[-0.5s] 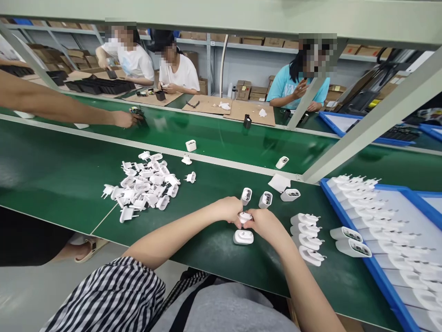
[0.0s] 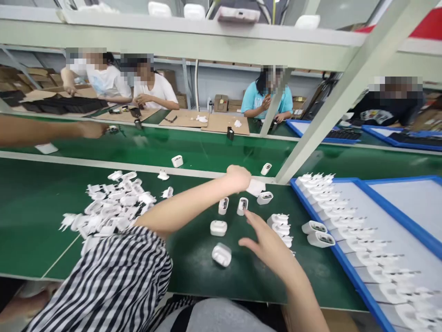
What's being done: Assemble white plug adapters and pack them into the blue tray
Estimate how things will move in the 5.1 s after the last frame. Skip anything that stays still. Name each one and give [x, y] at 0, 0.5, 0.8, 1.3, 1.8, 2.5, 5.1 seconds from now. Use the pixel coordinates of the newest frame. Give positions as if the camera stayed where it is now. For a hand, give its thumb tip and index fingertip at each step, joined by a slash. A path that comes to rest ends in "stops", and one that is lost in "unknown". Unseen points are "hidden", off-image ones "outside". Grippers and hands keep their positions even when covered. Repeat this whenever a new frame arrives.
white plug adapter: [222, 255] [210, 263] [203, 268] [230, 257] [240, 245] stops
white adapter housing: [266, 169] [278, 162] [217, 172] [192, 243] [193, 248] [199, 246] [207, 250]
white pronged plug cap: hidden hidden hidden hidden [146, 221] [198, 242] hidden
left hand: [239, 193]/[243, 187] [274, 168]/[276, 161] [213, 178]/[221, 168] [193, 251]/[202, 233] [140, 227]/[147, 219] [198, 253]/[199, 237] [165, 209]/[168, 206]

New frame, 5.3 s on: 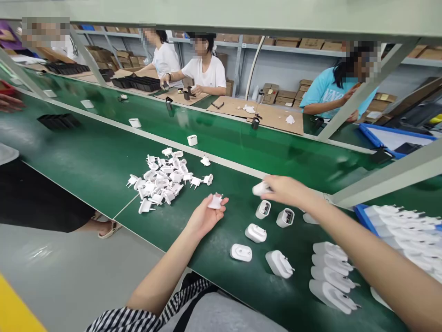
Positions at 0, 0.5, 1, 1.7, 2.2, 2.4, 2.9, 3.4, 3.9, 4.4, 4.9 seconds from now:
white adapter housing: [261, 189] [240, 200] [236, 202] [239, 203] [238, 206] stops
white adapter housing: [192, 140] [192, 140] [192, 140] [192, 140] [192, 140] [192, 140] [246, 151] [247, 182] [246, 183] [246, 186] [236, 188]
white pronged plug cap: [215, 202] [235, 194] [235, 198] [239, 200] hidden hidden hidden hidden hidden hidden hidden
white pronged plug cap: [208, 179] [208, 179] [208, 179] [208, 179] [210, 176] [231, 169] [273, 169] [252, 178] [247, 180] [249, 183] hidden
white pronged plug cap: hidden hidden hidden hidden hidden hidden hidden [196, 180] [196, 180] [196, 180] [218, 171]
left hand: [213, 194]/[218, 196] [235, 188]/[235, 183] [237, 206]/[235, 197] [241, 211]/[236, 208] [205, 181]/[210, 177] [225, 172]/[228, 170] [245, 158]/[248, 151] [244, 186]/[248, 175] [246, 186]/[248, 179] [244, 191]/[243, 188] [207, 178]/[206, 177]
right hand: [265, 194]/[266, 186] [235, 202]/[229, 191] [238, 204]/[234, 198] [246, 203]/[242, 203] [242, 208]/[238, 194] [246, 177]/[244, 164] [275, 162]/[275, 160] [257, 178]/[255, 176] [249, 183]/[247, 180] [251, 186]/[248, 185] [240, 191]/[239, 186]

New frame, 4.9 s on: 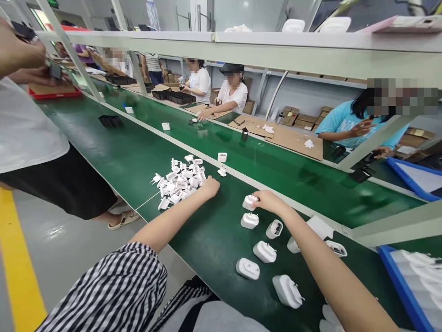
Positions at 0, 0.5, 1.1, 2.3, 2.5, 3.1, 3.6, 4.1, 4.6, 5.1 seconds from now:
white plug adapter: [287, 290] [287, 290] [287, 290] [287, 290] [287, 290] [287, 290] [276, 276] [252, 251] [246, 232] [249, 223]
white adapter housing: [264, 252] [264, 252] [264, 252] [264, 252] [264, 252] [264, 252] [264, 252] [254, 235] [247, 221] [250, 214]
white adapter housing: [247, 269] [247, 269] [247, 269] [247, 269] [247, 269] [247, 269] [254, 274] [253, 266] [246, 244] [249, 233]
white adapter housing: [249, 221] [249, 221] [249, 221] [249, 221] [249, 221] [249, 221] [249, 221] [249, 221] [253, 214] [254, 207]
white adapter housing: [222, 157] [222, 157] [254, 168] [264, 190] [263, 191] [254, 201] [254, 201] [254, 201] [254, 201] [254, 197]
white pronged plug cap: [235, 183] [265, 178] [290, 185] [265, 190] [264, 189] hidden hidden hidden hidden hidden
left hand: [224, 188]/[223, 187] [267, 185]/[263, 180] [250, 174]/[254, 168] [260, 196]/[260, 188] [259, 195]/[259, 190] [234, 272]/[236, 222] [253, 285]/[258, 264] [257, 274]/[242, 228] [248, 257]/[238, 209] [249, 243]/[237, 195]
right hand: [254, 206]/[253, 202] [265, 182]/[266, 175] [289, 185]/[289, 184] [266, 194]/[265, 191] [264, 196]/[262, 191] [269, 202]/[264, 187] [278, 287]/[273, 265] [264, 248]/[258, 239] [272, 207]/[268, 200] [262, 187]/[252, 189]

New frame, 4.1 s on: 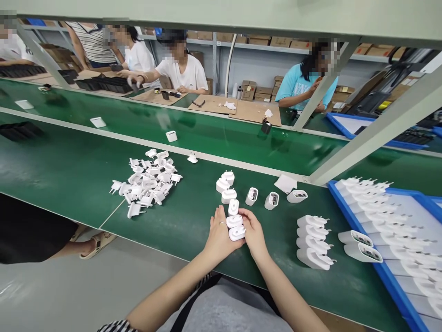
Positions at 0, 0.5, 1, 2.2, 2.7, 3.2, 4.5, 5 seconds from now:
white plug adapter: [235, 221] [225, 208] [226, 199] [227, 197] [227, 197] [227, 197] [255, 231] [254, 231]
white adapter housing: [233, 207] [225, 197] [226, 190] [230, 191] [230, 191] [230, 191] [255, 219] [255, 220]
white adapter housing: [237, 233] [226, 218] [226, 207] [225, 205] [225, 205] [225, 205] [256, 246] [254, 247]
white adapter housing: [229, 196] [229, 190] [229, 183] [233, 185] [234, 185] [236, 184] [253, 209] [254, 210]
white adapter housing: [222, 186] [222, 186] [218, 180] [224, 181] [232, 178] [232, 178] [250, 199] [251, 202]
white adapter housing: [228, 178] [228, 178] [226, 174] [227, 171] [226, 171] [225, 171] [249, 191] [250, 194]
white adapter housing: [171, 136] [171, 136] [171, 136] [171, 136] [171, 136] [171, 136] [171, 136] [271, 145]
left hand: [243, 238]/[222, 205] [232, 228]/[214, 190] [230, 216]/[210, 177] [218, 181]/[226, 176] [218, 223]/[216, 191] [218, 181]/[224, 168] [255, 259]/[249, 204] [266, 156]/[260, 145]
right hand: [244, 215]/[238, 210] [243, 177]/[240, 172] [232, 162]/[223, 167] [239, 161]/[230, 165] [239, 156]/[229, 161] [240, 154]/[232, 162] [254, 179]/[247, 186] [272, 175]/[262, 173]

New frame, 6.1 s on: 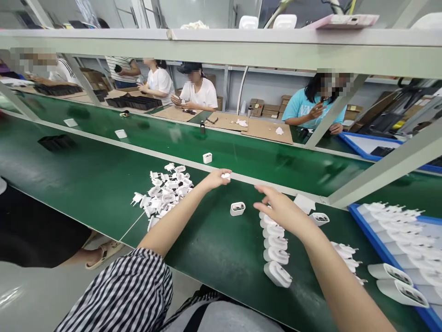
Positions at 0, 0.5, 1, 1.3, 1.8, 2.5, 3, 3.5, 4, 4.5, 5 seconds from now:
white adapter housing: [238, 209] [235, 210] [236, 209] [236, 210] [239, 220] stops
white adapter housing: [207, 158] [207, 158] [207, 158] [207, 158] [207, 158] [254, 166] [249, 191] [243, 196] [244, 196] [245, 198] [244, 200]
white pronged plug cap: [226, 176] [238, 204] [237, 205] [237, 206] hidden hidden hidden hidden hidden hidden hidden
white pronged plug cap: hidden hidden hidden hidden [202, 189] [271, 176] [261, 184] [244, 193] stops
left hand: [228, 182]/[230, 174] [234, 216]/[233, 198] [237, 215]/[232, 211] [234, 220]/[232, 214] [200, 186]/[201, 188] [257, 173]/[253, 166] [247, 195]/[248, 189] [244, 200]/[245, 192] [244, 200]/[243, 194] [246, 200]/[242, 198] [243, 205]/[239, 205]
right hand: [256, 204]/[250, 189] [241, 205]/[238, 203] [239, 209]/[237, 209] [240, 211]/[238, 209] [238, 205]/[227, 193] [269, 176]/[273, 176] [262, 188]/[261, 184] [247, 195]/[245, 193] [248, 196]/[246, 194] [248, 197]/[245, 195] [247, 200]/[244, 199]

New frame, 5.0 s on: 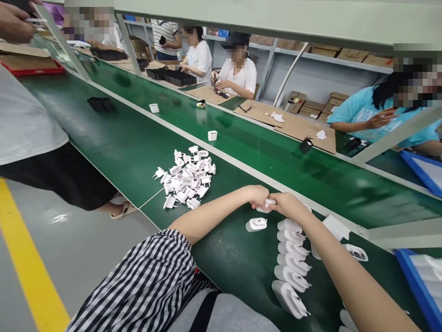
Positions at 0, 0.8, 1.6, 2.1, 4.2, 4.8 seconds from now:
white adapter housing: [307, 208] [307, 208] [305, 216] [306, 214] [301, 220] [301, 220]
white pronged plug cap: hidden [223, 179] [341, 212] [313, 210] hidden hidden
left hand: [264, 211]/[261, 210] [225, 177]/[227, 179] [312, 227]/[304, 213] [304, 217]/[302, 210] [239, 177]/[236, 174] [319, 180]/[310, 174]
right hand: [269, 206]/[266, 204] [312, 199]/[304, 184] [339, 214]/[339, 216] [314, 213]/[306, 207] [323, 218]/[314, 204] [379, 209]/[371, 202]

